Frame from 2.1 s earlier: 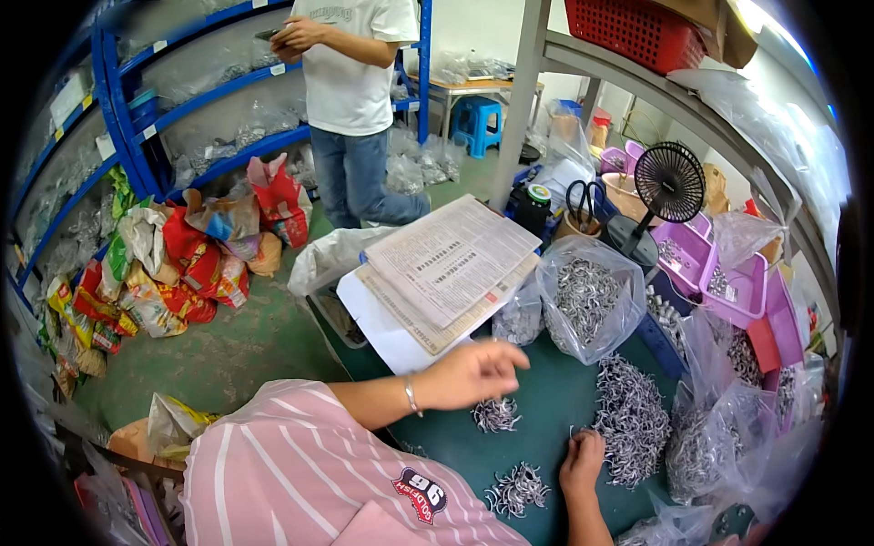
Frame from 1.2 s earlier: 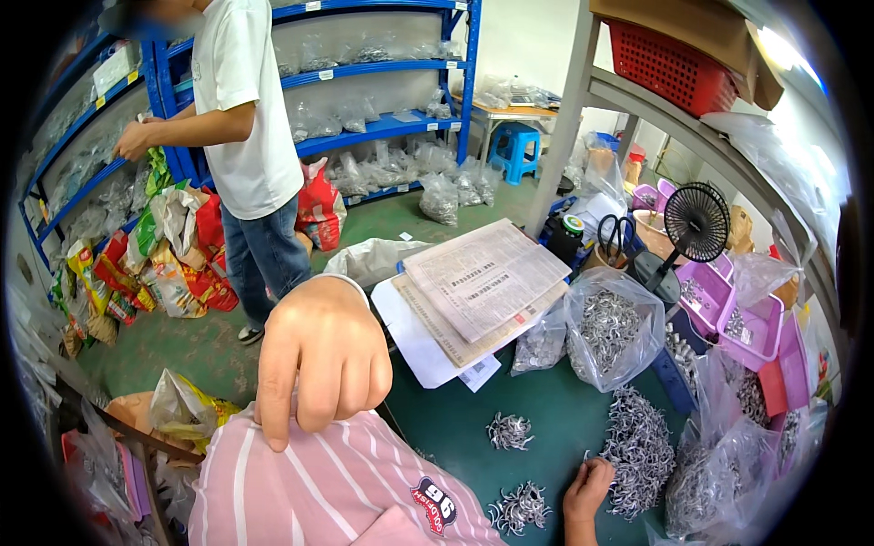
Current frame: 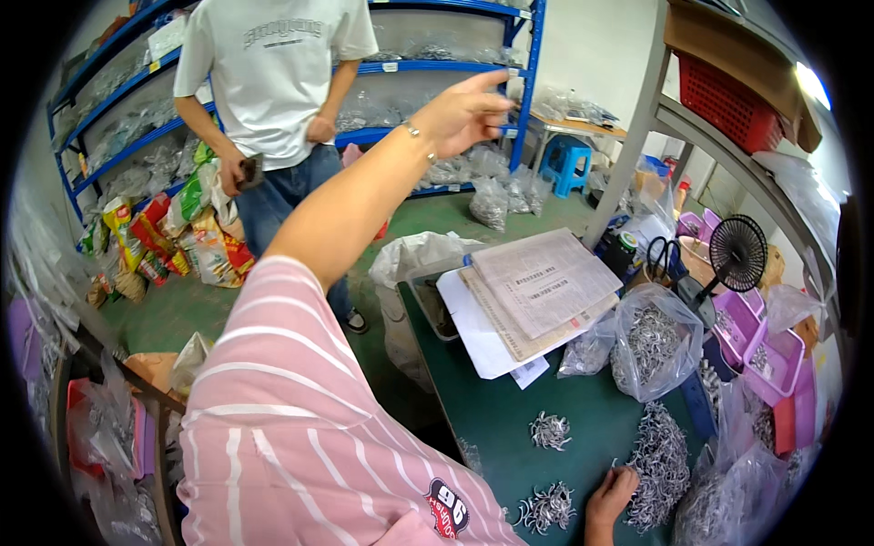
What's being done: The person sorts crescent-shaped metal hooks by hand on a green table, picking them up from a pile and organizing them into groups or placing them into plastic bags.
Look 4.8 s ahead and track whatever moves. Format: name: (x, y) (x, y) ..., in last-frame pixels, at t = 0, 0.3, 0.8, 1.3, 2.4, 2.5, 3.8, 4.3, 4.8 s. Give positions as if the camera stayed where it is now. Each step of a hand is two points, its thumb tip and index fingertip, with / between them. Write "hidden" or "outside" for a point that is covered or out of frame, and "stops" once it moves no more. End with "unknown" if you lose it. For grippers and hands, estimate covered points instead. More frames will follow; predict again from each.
left hand: (507, 102)/(508, 75) (334, 106)/(321, 71) unknown

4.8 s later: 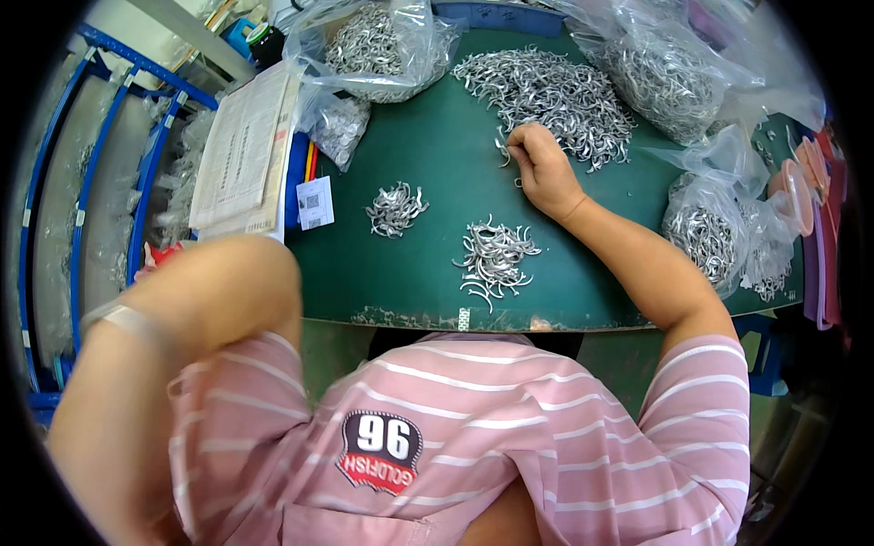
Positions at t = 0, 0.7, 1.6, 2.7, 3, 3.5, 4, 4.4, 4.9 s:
crescent metal hook: (504, 150) (498, 158) (514, 182) (506, 190) (506, 190) (499, 220) (504, 246) hidden hidden
crescent metal hook: hidden hidden (492, 160) (492, 160) (492, 160) (492, 160) (492, 160) (495, 170) (473, 201)
right hand: (509, 150)/(510, 144) (526, 175)/(520, 166) (538, 185)/(535, 175) (760, 224)/(763, 216) (529, 195)/(530, 185) (498, 224)/(498, 205) (518, 245)/(514, 235) (514, 166)/(515, 159) (509, 197)/(497, 185)

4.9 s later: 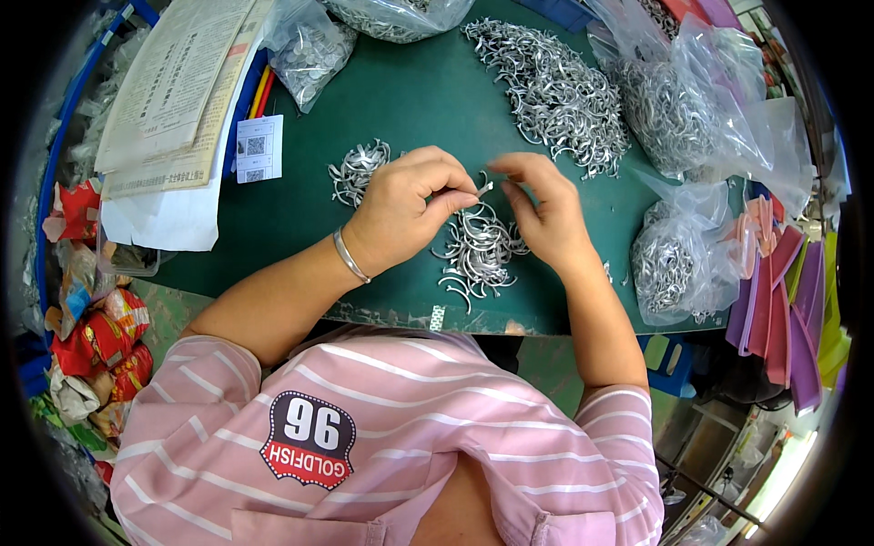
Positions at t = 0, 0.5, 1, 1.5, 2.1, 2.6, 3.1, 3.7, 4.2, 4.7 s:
crescent metal hook: hidden hidden hidden hidden hidden hidden (484, 174) (484, 174) (481, 182) (526, 189)
left hand: (465, 195)/(465, 190) (347, 156)/(348, 159) (409, 158)/(406, 150) (450, 188)/(450, 177) (489, 282)/(510, 248) (488, 282)/(510, 248) (483, 278)/(504, 247) outside unknown
right hand: (506, 186)/(499, 171) (506, 218)/(506, 213) (455, 287)/(449, 252) (533, 198)/(538, 172) (518, 164)/(502, 141) (511, 155)/(497, 143) (511, 180)/(513, 174) (720, 283)/(721, 276) (490, 196)/(489, 179) (538, 198)/(539, 190)

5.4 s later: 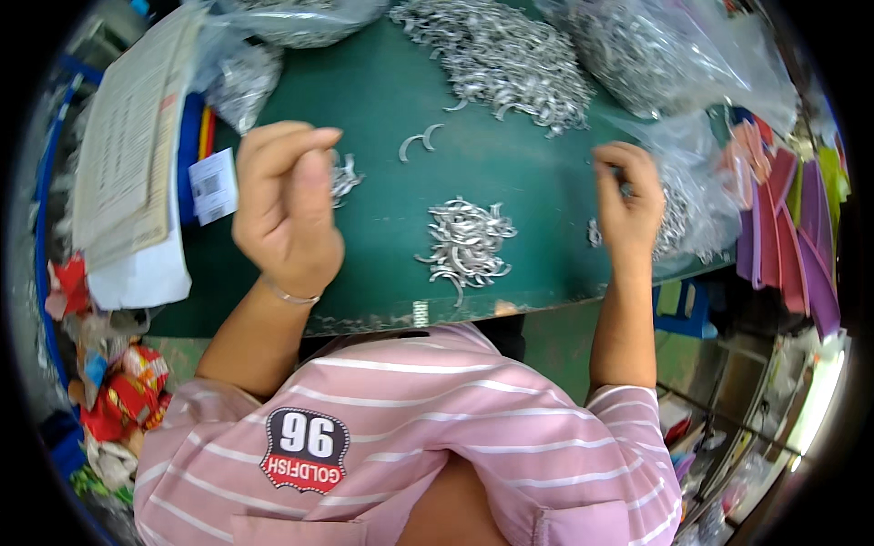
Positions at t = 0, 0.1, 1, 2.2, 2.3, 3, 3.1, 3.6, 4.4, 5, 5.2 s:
crescent metal hook: (407, 143) (407, 143) (444, 185) (468, 220) (468, 221) hidden hidden hidden hidden hidden hidden
crescent metal hook: (429, 132) (429, 132) (429, 132) hidden hidden (467, 140) (468, 143) hidden hidden hidden hidden
crescent metal hook: hidden hidden hidden hidden hidden hidden hidden (473, 141) (471, 166) (331, 170) hidden
left hand: (312, 154)/(326, 133) (327, 141)/(330, 120) (423, 181)/(426, 172) (403, 119)/(408, 102) (406, 114)/(414, 99) (455, 136)/(456, 138) (450, 134)/(452, 136) (460, 163)/(451, 154) (456, 169)/(460, 156) (326, 172)/(320, 167) (382, 169)/(379, 163)
right hand: (602, 166)/(600, 154) (517, 153)/(502, 142) (455, 189)/(453, 183) (478, 223)/(476, 210) (478, 224)/(476, 212) (482, 147)/(478, 134) (480, 150)/(476, 138) (485, 206)/(483, 194) (479, 170)/(482, 163) (502, 111)/(542, 68) (490, 122)/(500, 90)

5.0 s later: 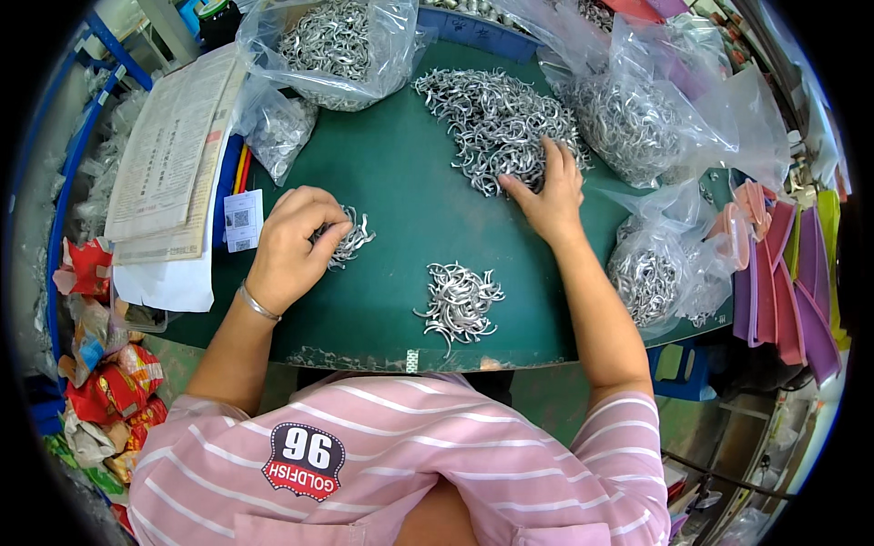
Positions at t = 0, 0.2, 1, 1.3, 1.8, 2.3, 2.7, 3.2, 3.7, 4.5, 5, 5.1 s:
crescent metal hook: hidden hidden hidden hidden (483, 213) (481, 213) (445, 233) (414, 230) (359, 225) hidden hidden hidden
crescent metal hook: hidden hidden hidden hidden hidden hidden hidden hidden hidden (460, 220) (448, 236) (429, 233)
left hand: (343, 226)/(338, 222) (391, 230)/(388, 225) (442, 313)/(461, 289) (441, 312)/(461, 289) (437, 313)/(459, 291) (433, 268)/(442, 243) (422, 247)/(424, 228) (387, 239)/(385, 233) (347, 226)/(343, 218) (331, 214)/(330, 207) (434, 225)/(436, 207) (412, 219)/(415, 208)
right hand: (505, 183)/(544, 142) (492, 192)/(503, 163) (442, 189)/(425, 175) (491, 211)/(476, 199) (488, 219)/(489, 208) (490, 211)/(489, 201) (451, 255)/(444, 238) (463, 231)/(464, 220) (467, 179)/(446, 172) (472, 217)/(472, 211) (463, 227)/(457, 227) (469, 215)/(463, 213)

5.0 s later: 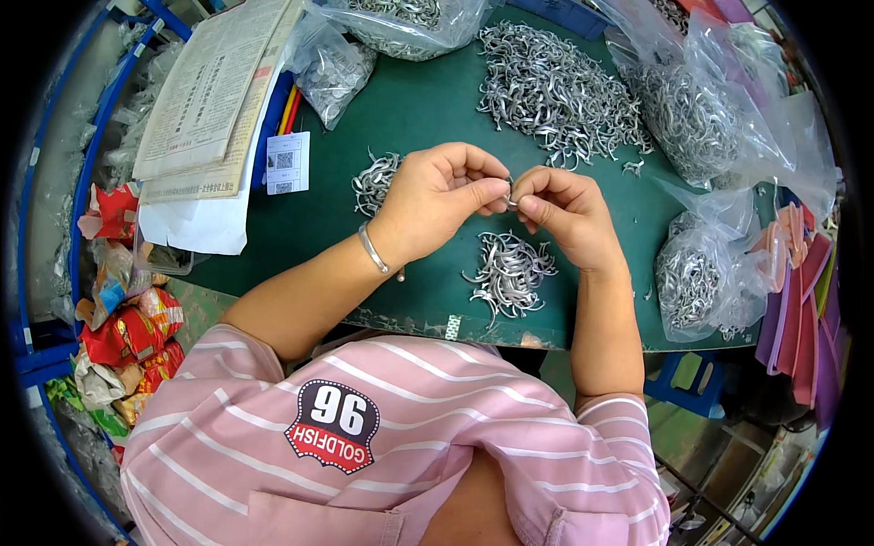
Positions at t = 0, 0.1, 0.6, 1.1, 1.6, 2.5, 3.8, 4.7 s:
crescent metal hook: (509, 201) (491, 194) (386, 165) hidden hidden hidden hidden hidden
crescent metal hook: hidden hidden (515, 174) (499, 180) (635, 199) hidden hidden hidden
left hand: (498, 187)/(501, 169) (475, 177)/(479, 166) (384, 150)/(387, 144) (475, 179)/(479, 160) (466, 195)/(471, 176) (501, 244)/(509, 230) (495, 234)/(502, 226) (411, 182)/(438, 174)
right hand: (526, 193)/(519, 193) (532, 182)/(525, 180) (529, 182)/(530, 175) (511, 190)/(515, 183) (645, 223)/(649, 217) (525, 245)/(524, 242) (528, 206)/(537, 204) (524, 208)/(526, 196)

